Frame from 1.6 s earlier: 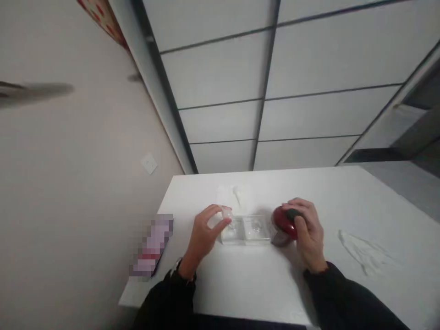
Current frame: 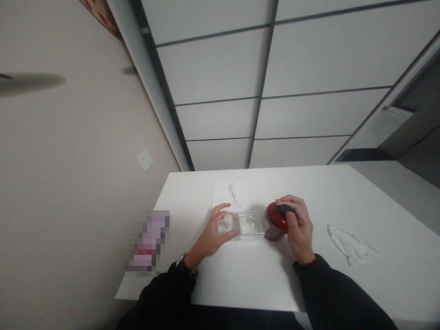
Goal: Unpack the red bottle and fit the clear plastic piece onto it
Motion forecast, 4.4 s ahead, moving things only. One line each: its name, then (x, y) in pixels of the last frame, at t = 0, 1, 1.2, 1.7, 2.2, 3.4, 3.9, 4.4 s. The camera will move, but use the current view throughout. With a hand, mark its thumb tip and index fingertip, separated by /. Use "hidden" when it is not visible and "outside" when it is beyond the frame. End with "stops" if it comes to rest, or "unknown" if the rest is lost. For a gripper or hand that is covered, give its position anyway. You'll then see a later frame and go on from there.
clear plastic pump head: (232, 189) (232, 189) (232, 189) (232, 189) (232, 189) (248, 211) (252, 220) (254, 220)
left hand: (238, 235)/(234, 223) (237, 232)/(232, 219) (231, 226)/(227, 221) (231, 226)/(229, 221) (208, 227)/(212, 204) (253, 221)/(253, 203) (251, 228)/(253, 217) (253, 228)/(257, 217)

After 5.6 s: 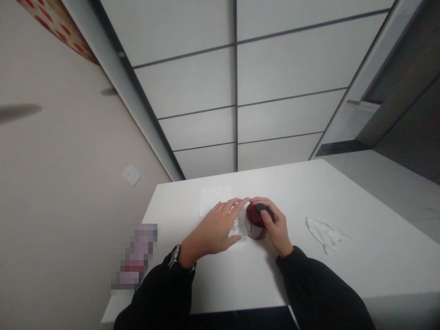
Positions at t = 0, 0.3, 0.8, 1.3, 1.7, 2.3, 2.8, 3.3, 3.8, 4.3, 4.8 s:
left hand: (239, 236)/(249, 200) (234, 232)/(244, 197) (237, 229)/(240, 199) (232, 233)/(245, 200) (234, 232)/(240, 198) (236, 226)/(237, 205) (240, 231)/(231, 221) (238, 230)/(233, 221) (238, 230)/(235, 220) (221, 245)/(215, 211) (226, 250)/(219, 214)

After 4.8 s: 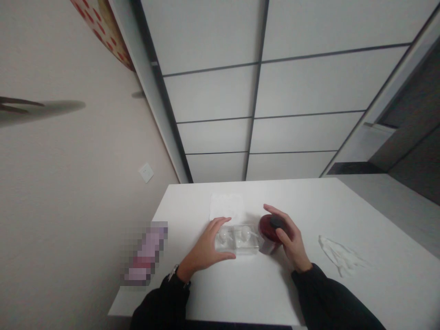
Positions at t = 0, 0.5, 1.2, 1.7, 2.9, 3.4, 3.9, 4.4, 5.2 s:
small black round cap: (276, 222) (275, 221) (275, 219) (279, 220) (261, 205) (263, 211) stops
crumpled white wipe: (341, 256) (341, 256) (341, 256) (341, 256) (341, 256) (341, 256) (341, 256) (341, 256) (306, 274)
left hand: (236, 255)/(231, 219) (238, 255)/(230, 218) (263, 221)/(276, 205) (272, 222)/(295, 221) (266, 210)/(267, 205) (263, 218)/(270, 213) (229, 204)/(230, 194) (226, 250)/(218, 220) (221, 246)/(216, 222)
right hand: (275, 226)/(268, 210) (274, 223)/(272, 217) (270, 230)/(272, 210) (269, 229)/(272, 210) (271, 228)/(266, 216) (271, 229)/(266, 213) (287, 244)/(268, 208) (320, 255)/(316, 240) (290, 314)/(293, 269)

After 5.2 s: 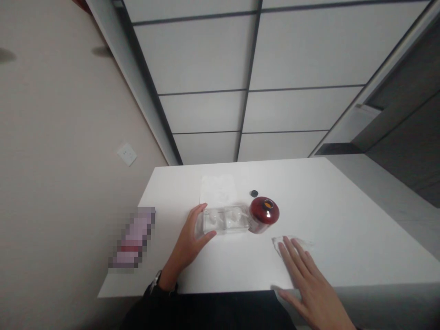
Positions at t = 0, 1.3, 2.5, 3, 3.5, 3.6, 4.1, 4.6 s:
crumpled white wipe: (290, 247) (273, 250) (375, 257) hidden hidden hidden hidden hidden
left hand: (211, 229)/(205, 206) (199, 219)/(201, 207) (212, 230)/(208, 207) stops
right hand: (274, 282)/(279, 245) (265, 300)/(260, 256) (298, 230)/(290, 216) (205, 223)/(209, 213) (208, 222)/(207, 212) (209, 224)/(204, 216) (206, 220)/(206, 207) (211, 229)/(201, 220)

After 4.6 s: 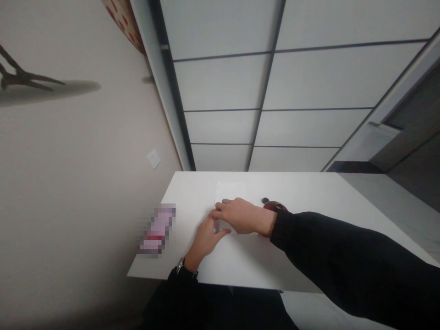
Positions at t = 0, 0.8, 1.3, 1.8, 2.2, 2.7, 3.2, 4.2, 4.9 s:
clear plastic pump head: (224, 215) (224, 215) (230, 205) (233, 204) (235, 201) (232, 208) (231, 210) (230, 179) (223, 188)
left hand: (227, 229)/(223, 215) (227, 230)/(224, 214) (228, 230)/(223, 207) (228, 230)/(223, 207) (228, 232)/(223, 208) (228, 231)/(224, 209) (228, 231)/(224, 209) (228, 242)/(226, 228) (224, 239)/(228, 240)
right hand: (227, 226)/(218, 217) (230, 213)/(218, 216) (232, 209)/(224, 205) (235, 210)/(227, 206) (235, 208)/(228, 205) (234, 213)/(226, 211) (233, 212)/(226, 209) (226, 184)/(227, 184) (223, 190)/(220, 190)

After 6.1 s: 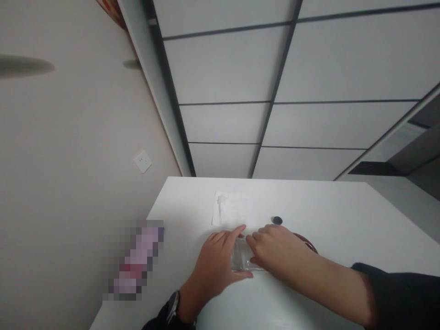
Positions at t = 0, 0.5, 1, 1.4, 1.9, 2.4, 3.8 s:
right hand: (257, 253)/(255, 251) (253, 258)/(243, 249) (248, 264)/(244, 246) (251, 262)/(232, 254) (252, 254)/(245, 249) (264, 242)/(251, 246) (272, 244)/(268, 253)

